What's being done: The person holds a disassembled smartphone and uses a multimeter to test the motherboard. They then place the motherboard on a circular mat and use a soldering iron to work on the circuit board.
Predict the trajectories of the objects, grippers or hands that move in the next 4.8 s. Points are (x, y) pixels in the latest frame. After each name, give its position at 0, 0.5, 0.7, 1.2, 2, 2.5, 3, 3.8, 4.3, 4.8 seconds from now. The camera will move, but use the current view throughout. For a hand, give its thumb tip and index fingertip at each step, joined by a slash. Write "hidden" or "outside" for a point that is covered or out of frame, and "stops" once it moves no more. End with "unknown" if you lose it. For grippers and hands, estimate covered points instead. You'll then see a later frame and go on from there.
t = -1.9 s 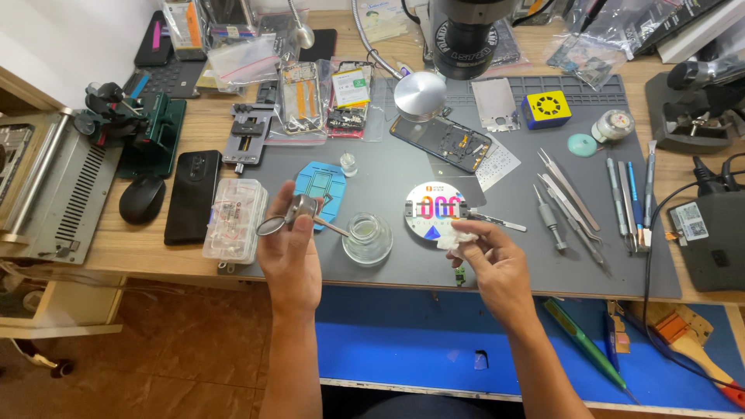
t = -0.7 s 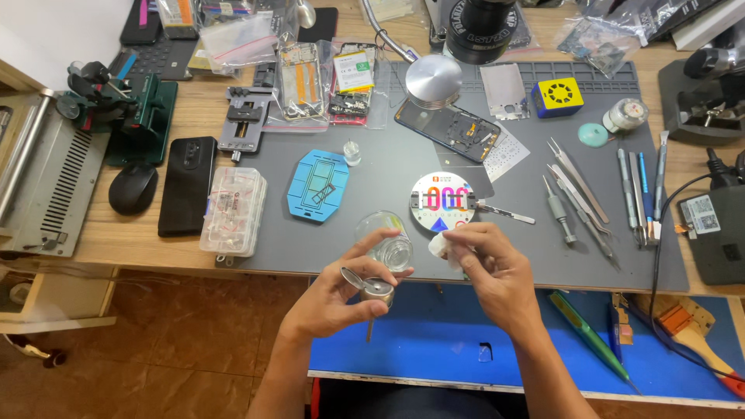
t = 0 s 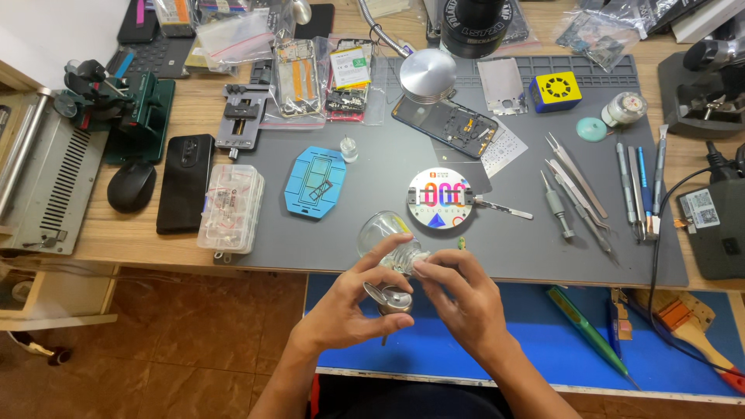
clear glass bottle: (387, 240) (391, 244) (392, 246) (395, 246) (362, 219) (356, 210) stops
metal pump cap with tube and flip lid: (393, 299) (404, 308) (406, 308) (408, 309) (346, 247) (340, 238) stops
crumpled white tissue: (424, 263) (425, 270) (430, 262) (441, 240) (459, 207) (432, 195) (435, 188) (424, 193) (423, 175) (423, 199)
left hand: (411, 321)/(407, 300) (423, 333)/(416, 306) (426, 333)/(417, 306) (428, 333)/(417, 308) (353, 250)/(363, 243) (342, 237)/(357, 233) stops
right hand: (425, 275)/(418, 266) (428, 279)/(426, 270) (438, 285)/(424, 262) (434, 280)/(428, 273) (479, 207)/(467, 192) (432, 207)/(442, 193) (444, 192)/(446, 197) (428, 189)/(435, 190) (433, 176)/(440, 179) (432, 200)/(438, 202)

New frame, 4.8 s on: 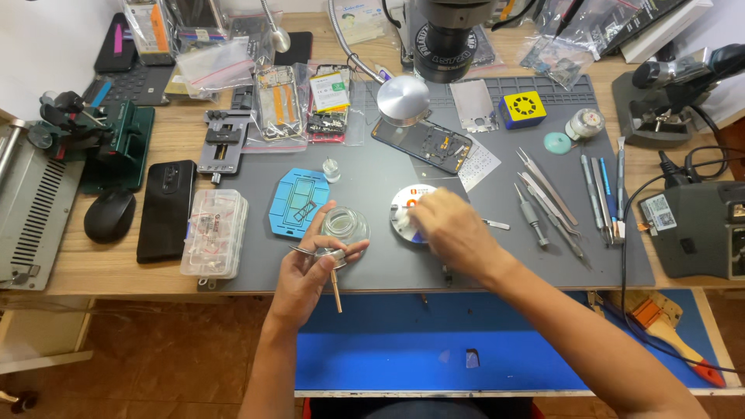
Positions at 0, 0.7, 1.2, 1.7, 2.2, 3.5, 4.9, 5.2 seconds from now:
metal pump cap with tube and flip lid: (329, 258) (321, 259) (262, 256) (297, 210) (334, 213) (340, 218) stops
crumpled white tissue: (404, 218) (405, 231) (406, 212) (433, 235) (473, 222) (418, 201) (410, 227) (412, 231)
left hand: (332, 258)/(344, 253) (324, 261)/(337, 254) (263, 270)/(268, 237) (320, 227)/(295, 187) (354, 227)/(332, 191) (425, 263)/(425, 247) (418, 264)/(421, 253) (393, 266)/(399, 257)
right hand: (412, 218)/(418, 220) (417, 237)/(421, 235) (413, 214)/(425, 213) (444, 245)/(447, 243) (485, 231)/(485, 224) (413, 200)/(431, 203) (426, 229)/(431, 229) (424, 234)/(423, 234)

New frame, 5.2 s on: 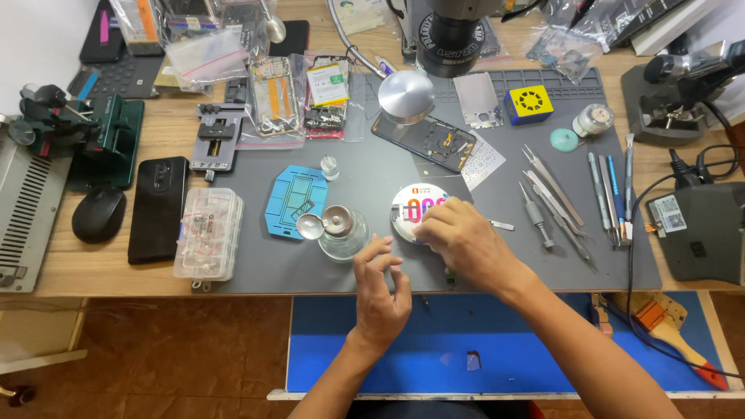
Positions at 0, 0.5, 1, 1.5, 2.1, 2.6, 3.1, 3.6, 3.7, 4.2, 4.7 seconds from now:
crumpled white tissue: (411, 232) (396, 238) (433, 233) (418, 238) (413, 188) (420, 206) (427, 226) (439, 270) (445, 275) (453, 208) (428, 232)
left hand: (392, 269)/(398, 261) (386, 267)/(392, 269) (384, 265)/(393, 265) (398, 268)/(419, 251) (397, 269)/(416, 252) (385, 272)/(399, 262) (382, 274)/(396, 264) (430, 275)/(433, 264) (436, 276)/(441, 265) (425, 262)/(429, 243) (425, 267)/(428, 244)
right hand: (424, 234)/(423, 235) (406, 234)/(410, 240) (448, 237)/(448, 241) (424, 238)/(428, 238) (415, 199)/(426, 200) (419, 227)/(411, 229) (444, 235)/(440, 230) (443, 280)/(439, 266) (446, 280)/(445, 267) (438, 220)/(439, 217) (421, 220)/(431, 217)

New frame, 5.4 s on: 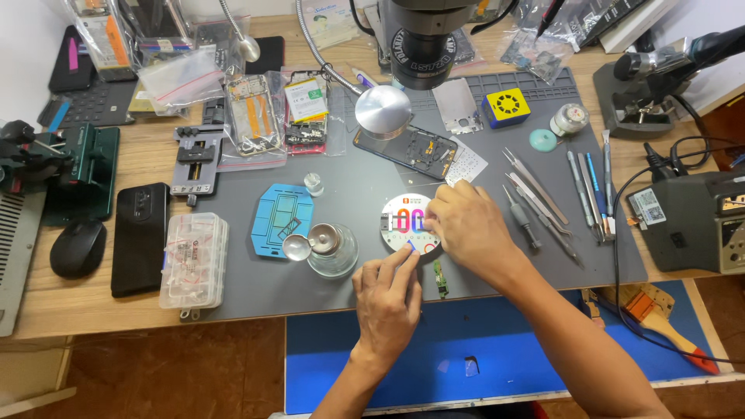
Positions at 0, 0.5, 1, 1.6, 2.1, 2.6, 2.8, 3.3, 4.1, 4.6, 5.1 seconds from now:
crumpled white tissue: (414, 225) (412, 212) (420, 209) (398, 205) (420, 245) (433, 252) (497, 225) (493, 238) (492, 248) stops
left hand: (413, 277)/(417, 253) (413, 276)/(417, 256) (412, 275)/(416, 255) (414, 279)/(416, 256) (412, 279)/(417, 255) (412, 278)/(418, 256) (427, 271)/(424, 241) (420, 281)/(409, 303) (344, 246)/(271, 211) (340, 254)/(278, 209) (344, 253)/(284, 212)
right hand: (425, 223)/(435, 222) (407, 216)/(415, 214) (414, 214)/(421, 213) (390, 208)/(398, 203) (413, 231)/(422, 229) (429, 258)/(436, 251) (499, 222)/(484, 216) (481, 237)/(473, 224) (473, 237)/(471, 235) stops

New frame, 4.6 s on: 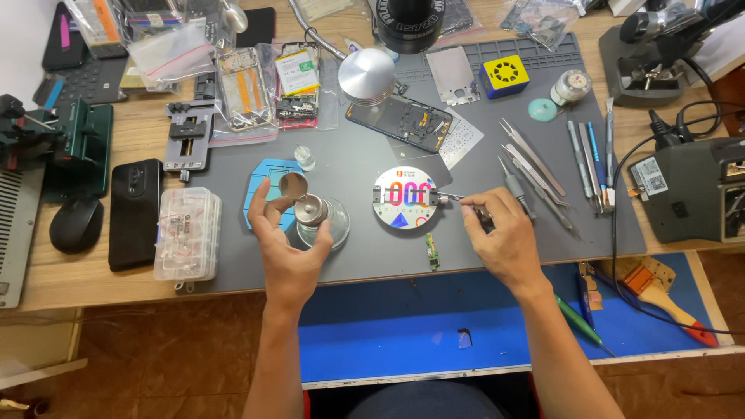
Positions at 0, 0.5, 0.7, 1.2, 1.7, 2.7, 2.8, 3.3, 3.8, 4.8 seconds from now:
clear glass bottle: (324, 225) (324, 225) (324, 225) (324, 225) (324, 225) (320, 227) (319, 228) (111, 119) (129, 108) (137, 124)
metal pump cap with tube and flip lid: (309, 209) (310, 211) (309, 210) (309, 211) (309, 211) (313, 211) (313, 210) (83, 94) (113, 92) (107, 103)
crumpled white tissue: (484, 218) (485, 219) (484, 219) (484, 219) (486, 220) (487, 220) (487, 219) (497, 206) (461, 254) (392, 345)
small green circuit board: (432, 251) (432, 251) (432, 251) (432, 251) (432, 251) (432, 251) (432, 251) (432, 251) (432, 251) (420, 242)
left hand: (329, 226)/(264, 182) (333, 225)/(269, 184) (328, 229)/(276, 185) (328, 228)/(267, 190) (327, 224)/(265, 193) (342, 237)/(270, 190) (335, 233)/(269, 191) (128, 109)/(20, 78) (151, 109)/(56, 81) (396, 230)/(403, 213)
right hand: (465, 208)/(462, 206) (467, 207)/(463, 205) (467, 207)/(463, 205) (468, 206)/(465, 205) (468, 208)/(464, 206) (463, 212)/(461, 210) (468, 214)/(461, 210) (490, 202)/(481, 184) (452, 317)/(436, 302) (432, 252)/(434, 243)

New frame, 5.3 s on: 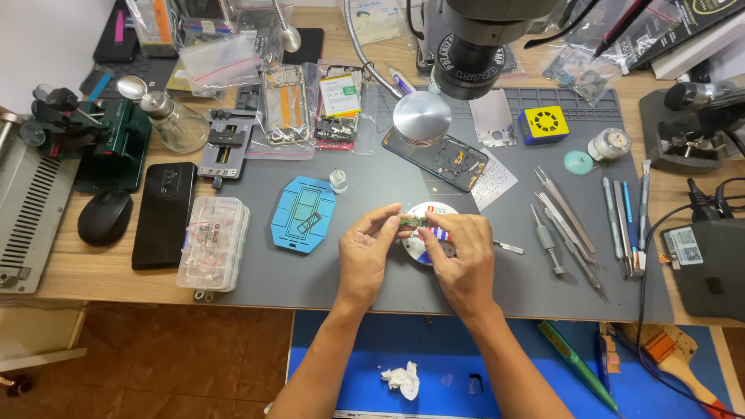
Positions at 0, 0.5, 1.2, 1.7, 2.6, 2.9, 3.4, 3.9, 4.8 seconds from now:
left hand: (396, 219)/(400, 205) (392, 220)/(402, 207) (393, 218)/(400, 213) (395, 221)/(400, 211) (403, 230)/(398, 217) (404, 232)/(400, 219) (405, 233)/(401, 220) (405, 237)/(407, 221) (408, 238)/(414, 227)
right hand: (422, 228)/(428, 213) (420, 229)/(427, 213) (430, 232)/(430, 244) (430, 232)/(428, 241) (418, 238)/(418, 237) (420, 236)/(419, 237) (422, 234)/(420, 239) (428, 234)/(428, 241) (430, 233)/(428, 241)

